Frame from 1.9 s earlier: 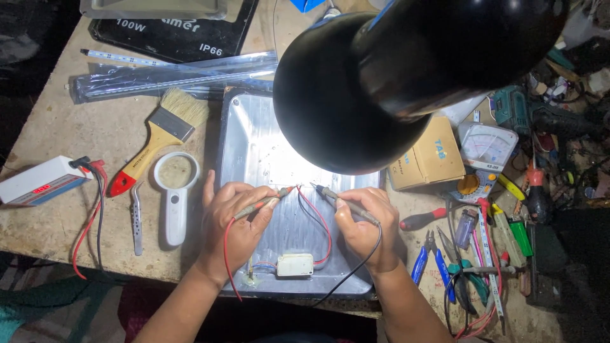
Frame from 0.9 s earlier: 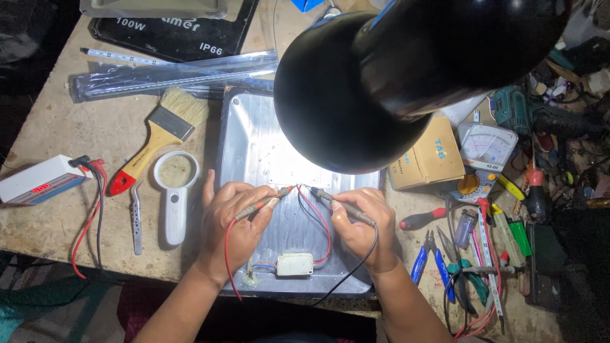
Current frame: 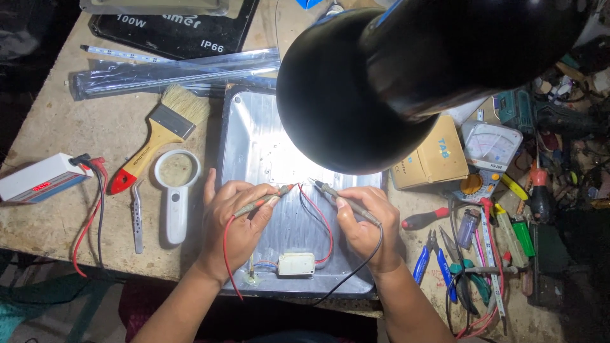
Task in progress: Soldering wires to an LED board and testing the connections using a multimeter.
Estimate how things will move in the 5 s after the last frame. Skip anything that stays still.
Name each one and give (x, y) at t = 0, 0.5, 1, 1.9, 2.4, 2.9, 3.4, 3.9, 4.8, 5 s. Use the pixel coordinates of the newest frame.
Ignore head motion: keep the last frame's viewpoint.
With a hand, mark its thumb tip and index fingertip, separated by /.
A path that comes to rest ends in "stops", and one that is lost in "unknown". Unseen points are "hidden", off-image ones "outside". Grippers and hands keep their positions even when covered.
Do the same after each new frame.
test probe with red lead: (261, 201) (261, 202) (263, 201) (267, 200) (275, 204) (269, 204) (268, 204) (268, 205) (267, 205) (270, 200)
test probe with black lead: (347, 202) (360, 198) (363, 196) (364, 198) (364, 198) (360, 199) stops
right hand: (340, 199)/(338, 193) (349, 191)/(350, 181) (352, 190)/(354, 181) (351, 190)/(353, 183) (351, 191)/(352, 185) (352, 194)/(352, 192) stops

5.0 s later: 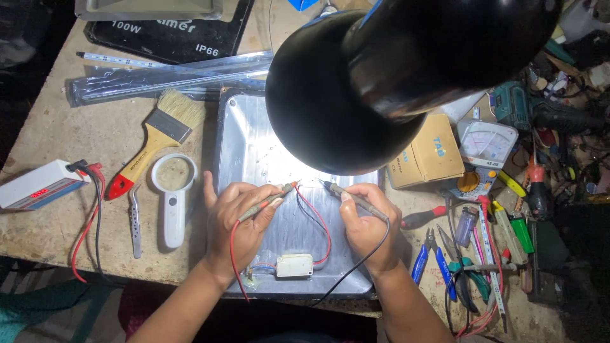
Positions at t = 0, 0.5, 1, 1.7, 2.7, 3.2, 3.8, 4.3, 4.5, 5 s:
test probe with red lead: (266, 202) (282, 199) (282, 199) (281, 200) (281, 199) (264, 198) (260, 202) stops
test probe with black lead: (356, 199) (356, 200) (356, 199) (355, 199) (356, 199) (360, 199) (345, 206) (342, 205) stops
left hand: (277, 201)/(277, 189) (291, 200)/(293, 188) (291, 198)/(296, 188) (291, 197)/(294, 188) (290, 197)/(294, 187) (280, 194)/(279, 185) (273, 202)/(271, 194) stops
right hand: (346, 195)/(346, 192) (347, 195)/(347, 192) (346, 194)/(346, 190) (346, 194)/(346, 191) (345, 194)/(345, 191) (350, 193)/(347, 183) (330, 201)/(328, 196) stops

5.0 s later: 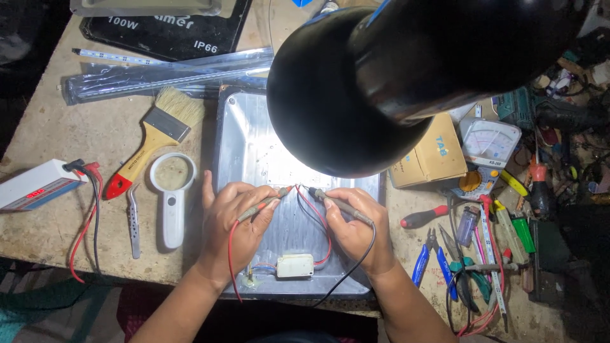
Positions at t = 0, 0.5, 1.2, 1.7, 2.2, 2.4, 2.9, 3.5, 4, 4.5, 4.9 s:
test probe with red lead: (263, 204) (263, 206) (265, 204) (262, 205) (262, 204) (263, 205) (262, 205) (263, 205) (263, 205) (244, 197) (246, 196)
test probe with black lead: (341, 205) (341, 204) (340, 187) (332, 193) (332, 192) (332, 192) (338, 191) (338, 191) (343, 191) (351, 194) (350, 195)
left hand: (276, 201)/(274, 193) (277, 202)/(275, 194) (277, 204)/(273, 196) (275, 203)/(274, 195) (276, 203)/(274, 194) (276, 203)/(274, 195) (275, 203)/(274, 195) (275, 203)/(273, 195) (275, 204)/(274, 196) (258, 194)/(256, 186) (259, 195)/(257, 185)
right hand: (327, 200)/(326, 194) (329, 200)/(326, 193) (327, 181)/(326, 173) (317, 189)/(315, 182) (317, 188)/(315, 182) (317, 190)/(316, 182) (324, 188)/(323, 182) (324, 188)/(323, 180) (329, 186)/(328, 179) (338, 189)/(335, 183) (336, 189)/(334, 185)

